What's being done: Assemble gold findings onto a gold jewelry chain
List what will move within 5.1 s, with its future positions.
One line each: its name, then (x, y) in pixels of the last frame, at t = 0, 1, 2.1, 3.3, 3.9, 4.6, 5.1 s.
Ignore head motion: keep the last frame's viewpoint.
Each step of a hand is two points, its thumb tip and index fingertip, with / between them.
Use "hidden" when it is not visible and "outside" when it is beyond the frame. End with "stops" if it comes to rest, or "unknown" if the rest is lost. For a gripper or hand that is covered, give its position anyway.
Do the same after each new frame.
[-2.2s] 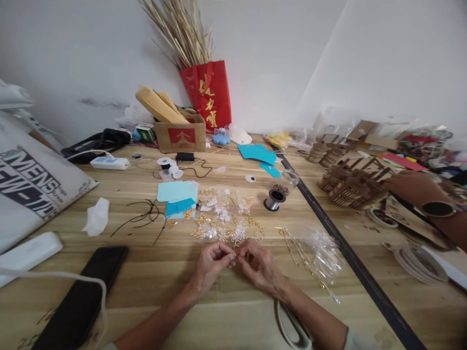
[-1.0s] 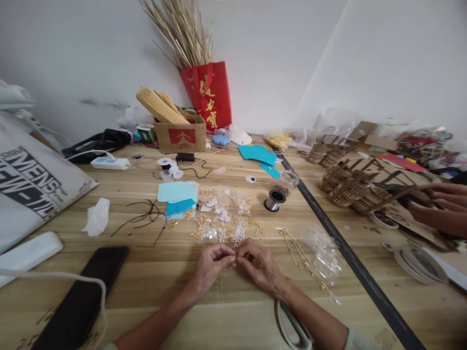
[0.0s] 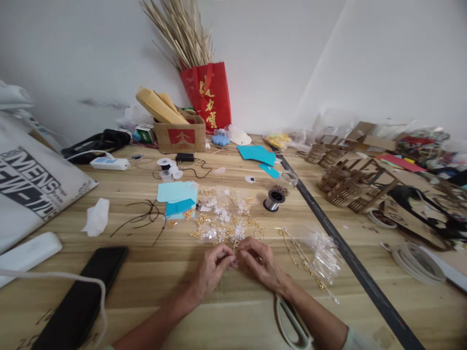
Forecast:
left hand: (236, 256)/(234, 262) (234, 261)/(233, 267) (221, 242)/(222, 247) (226, 235)/(227, 241) stops
right hand: (242, 252)/(239, 256) (238, 265)/(237, 264) (236, 261)/(238, 264) (243, 244)/(246, 250) (245, 240)/(248, 246) stops

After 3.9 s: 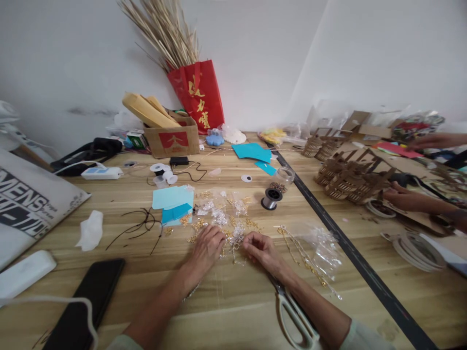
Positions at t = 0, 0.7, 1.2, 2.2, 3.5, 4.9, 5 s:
small gold finding: hidden hidden (223, 238) (234, 246) (236, 248) (236, 254) (236, 254)
left hand: (224, 238)/(225, 244) (224, 238)/(225, 243) (224, 238)/(225, 242) (236, 250)/(234, 246) (239, 252)/(237, 250) (239, 257)/(236, 260) (238, 255)/(235, 259)
right hand: (242, 244)/(246, 249) (243, 244)/(247, 248) (243, 245)/(247, 249) (241, 250)/(243, 256) (238, 252)/(241, 258) (235, 259)/(237, 257) (235, 259)/(238, 258)

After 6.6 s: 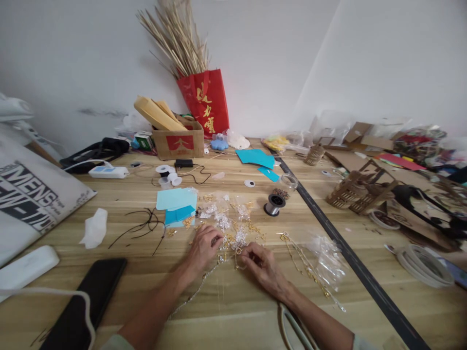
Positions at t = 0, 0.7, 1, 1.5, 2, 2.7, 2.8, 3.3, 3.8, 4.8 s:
left hand: (222, 238)/(223, 242) (220, 235)/(222, 236) (220, 236)/(223, 238) (219, 240)/(220, 243) (221, 249)/(221, 251) (220, 248)/(221, 251) (218, 246)/(220, 250) (220, 248)/(219, 252) (220, 247)/(220, 252) (217, 252)/(213, 251)
right hand: (243, 257)/(244, 262) (243, 257)/(244, 263) (242, 257)/(244, 263) (243, 257)/(244, 263) (246, 249)/(249, 256) stops

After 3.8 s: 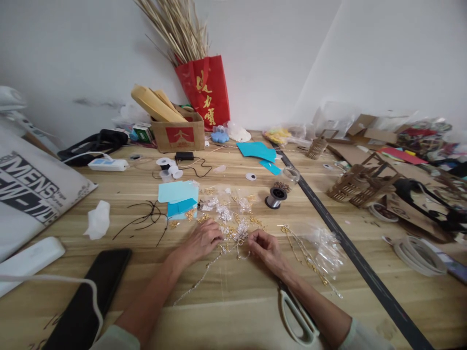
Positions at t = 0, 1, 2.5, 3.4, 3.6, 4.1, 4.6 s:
left hand: (222, 239)/(223, 244) (219, 244)/(216, 243) (219, 228)/(219, 230) (228, 239)/(233, 235) (226, 236)/(231, 234) (223, 231)/(228, 231) (222, 229)/(228, 228)

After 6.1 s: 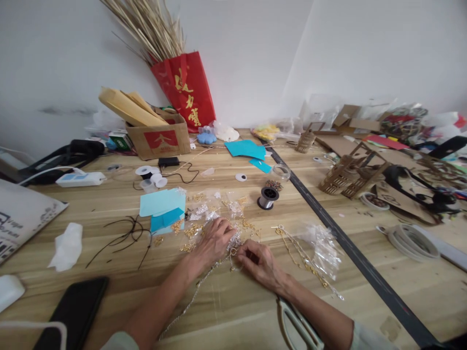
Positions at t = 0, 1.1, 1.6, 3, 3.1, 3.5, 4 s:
left hand: (227, 237)/(236, 239) (235, 229)/(235, 233) (235, 230)/(233, 235) (233, 229)/(231, 233) stops

